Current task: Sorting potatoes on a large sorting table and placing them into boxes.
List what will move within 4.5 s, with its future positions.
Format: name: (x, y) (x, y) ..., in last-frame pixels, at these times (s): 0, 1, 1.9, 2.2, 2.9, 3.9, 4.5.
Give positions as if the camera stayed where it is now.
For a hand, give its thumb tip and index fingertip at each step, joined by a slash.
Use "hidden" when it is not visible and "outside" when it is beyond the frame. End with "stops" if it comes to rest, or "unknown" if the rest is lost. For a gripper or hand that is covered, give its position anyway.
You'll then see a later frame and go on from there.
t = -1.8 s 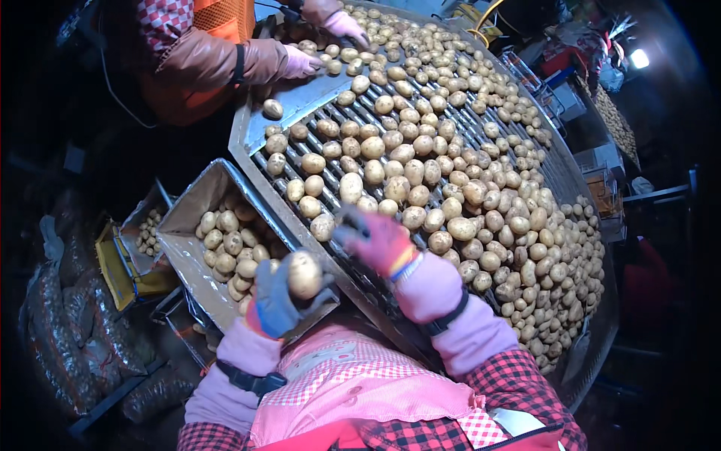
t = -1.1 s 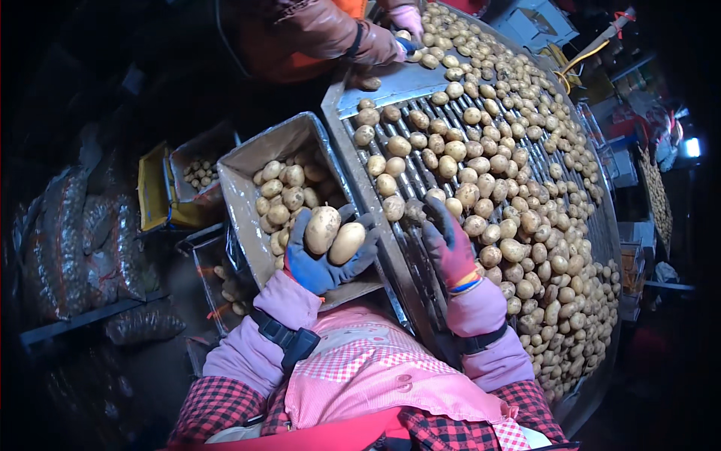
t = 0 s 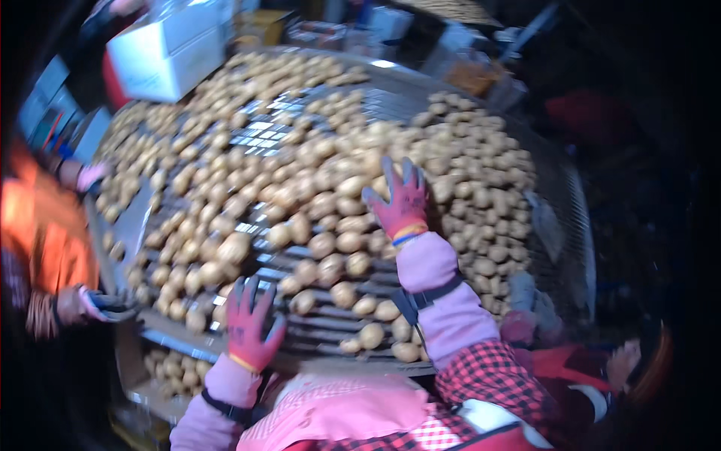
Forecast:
oblong potato: hidden hidden hidden hidden hidden (214, 365) (198, 365)
spotted potato: hidden hidden hidden hidden hidden (201, 340) (179, 349)
left hand: (277, 325)/(267, 290) (244, 270)/(231, 236) (275, 305)/(267, 269) (255, 328)/(244, 297) (248, 325)/(231, 300) (178, 337)/(195, 313) (171, 332)/(174, 309)
right hand: (361, 196)/(379, 164) (262, 312)/(252, 286) (338, 288)/(350, 252) (357, 272)/(363, 241) (245, 190)/(250, 169) (218, 180)/(206, 163) (204, 289)/(194, 266)

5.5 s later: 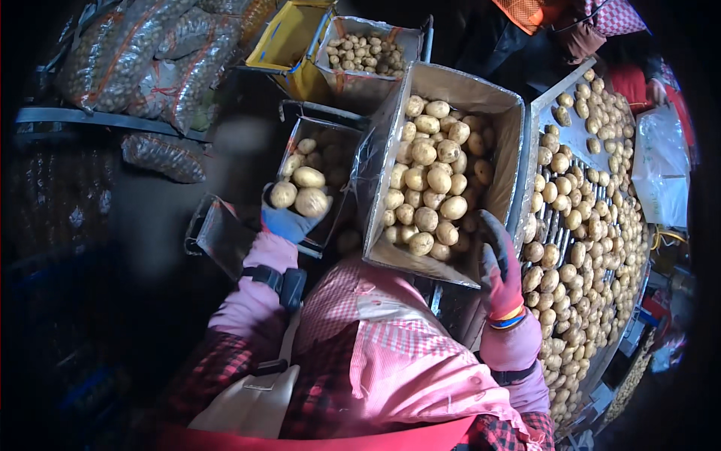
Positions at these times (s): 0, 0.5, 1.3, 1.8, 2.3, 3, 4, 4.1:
large oval potato: hidden hidden hidden hidden hidden hidden (539, 321) (538, 288)
left hand: (276, 179)/(310, 177) (323, 134)/(324, 128) (515, 263)/(539, 251) (517, 267)/(540, 258) (520, 275)/(541, 265) (523, 268)/(547, 257) (559, 301)/(545, 322) (556, 263)/(551, 289)
right hand: (486, 250)/(490, 217) (524, 316)/(532, 301) (546, 272)/(574, 273) (535, 423)/(534, 423) (574, 348)/(577, 348) (531, 358)/(549, 360) (554, 336)/(564, 327) (556, 301)/(574, 300)

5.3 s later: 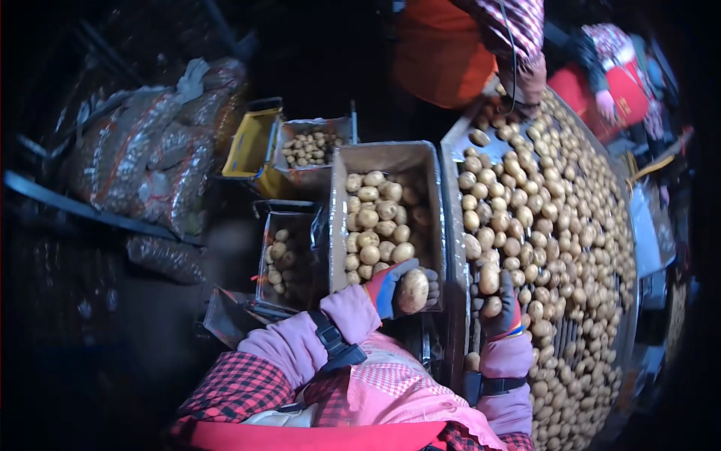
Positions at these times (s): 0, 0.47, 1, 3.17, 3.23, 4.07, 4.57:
large oval potato: (413, 290) (322, 298) hidden hidden hidden hidden hidden
pale potato: (489, 277) (335, 278) (261, 186) hidden hidden hidden hidden
small potato: (491, 307) (404, 299) (412, 280) hidden hidden hidden hidden
left hand: (415, 262)/(430, 275) (321, 264)/(345, 263) (230, 179)/(255, 169) (479, 298)/(495, 288) (480, 291)/(495, 279) (493, 297)/(493, 320) (510, 308)/(512, 315)
right hand: (507, 272)/(480, 273) (403, 269)/(387, 274) (428, 260)/(405, 263) (537, 359)/(558, 353) (537, 351)/(557, 342) (525, 371)/(551, 370) (524, 346)/(534, 328)

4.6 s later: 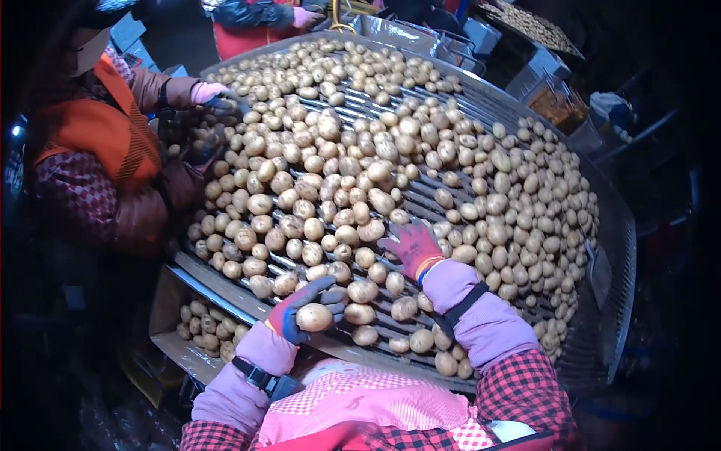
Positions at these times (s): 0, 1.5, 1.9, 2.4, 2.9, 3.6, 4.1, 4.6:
smooth oval potato: (314, 318) (278, 305) (279, 310) (281, 363) (234, 445) hidden hidden hidden
blemished potato: hidden (273, 279) (275, 285) (269, 339) (218, 434) hidden hidden hidden
large speckled potato: hidden (310, 293) (308, 296) (294, 346) (230, 431) hidden hidden hidden
left hand: (314, 292)/(334, 280) (256, 266)/(294, 258) (258, 273)/(293, 267) (275, 359)/(265, 337) (213, 436)/(214, 422) (237, 281)/(215, 259) (280, 285)/(269, 259) (275, 274)/(260, 243)
right hand: (399, 256)/(387, 235) (370, 203)/(356, 180) (339, 188)/(338, 172) (352, 200)/(349, 185) (226, 412)/(221, 392) (356, 320)/(348, 309) (279, 240)/(266, 211) (359, 176)/(370, 142)

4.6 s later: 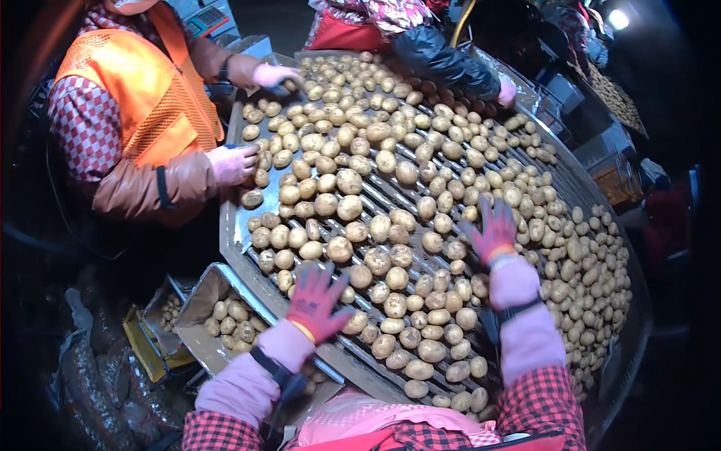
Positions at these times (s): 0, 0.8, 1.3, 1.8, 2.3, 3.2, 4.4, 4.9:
dirty oval potato: hidden hidden (331, 318) (276, 362) (267, 361) hidden hidden hidden
left hand: (348, 309)/(342, 273) (363, 322)/(361, 285) (305, 295)/(340, 292) (250, 347)/(280, 337) (241, 352)/(261, 340) (303, 425)/(271, 405) (407, 381)/(430, 361) (358, 321)/(359, 297)
right hand: (459, 231)/(478, 200) (347, 186)/(357, 158) (398, 246)/(406, 217) (352, 170)/(352, 142) (361, 154)/(370, 138) (273, 424)/(278, 422) (460, 389)/(496, 370) (427, 299)/(428, 280)

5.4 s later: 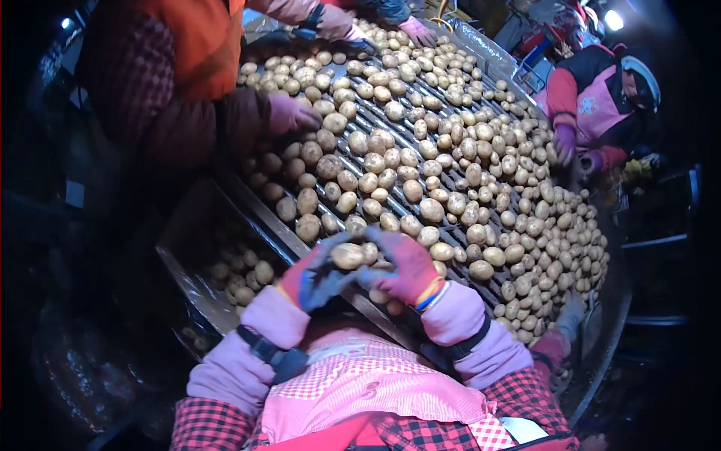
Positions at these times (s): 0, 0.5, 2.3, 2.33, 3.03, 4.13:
yellow oval potato: (347, 256) (171, 330) hidden hidden hidden hidden
left hand: (339, 264)/(346, 237) (158, 325)/(162, 305) (169, 322)/(162, 316) (172, 290)/(164, 281) (316, 220)/(329, 186) (351, 278)/(358, 260)
right hand: (375, 261)/(384, 221) (374, 191)/(387, 158) (463, 241)/(460, 232) (482, 246)/(482, 236) (361, 262)/(397, 229) (460, 171)/(471, 154)

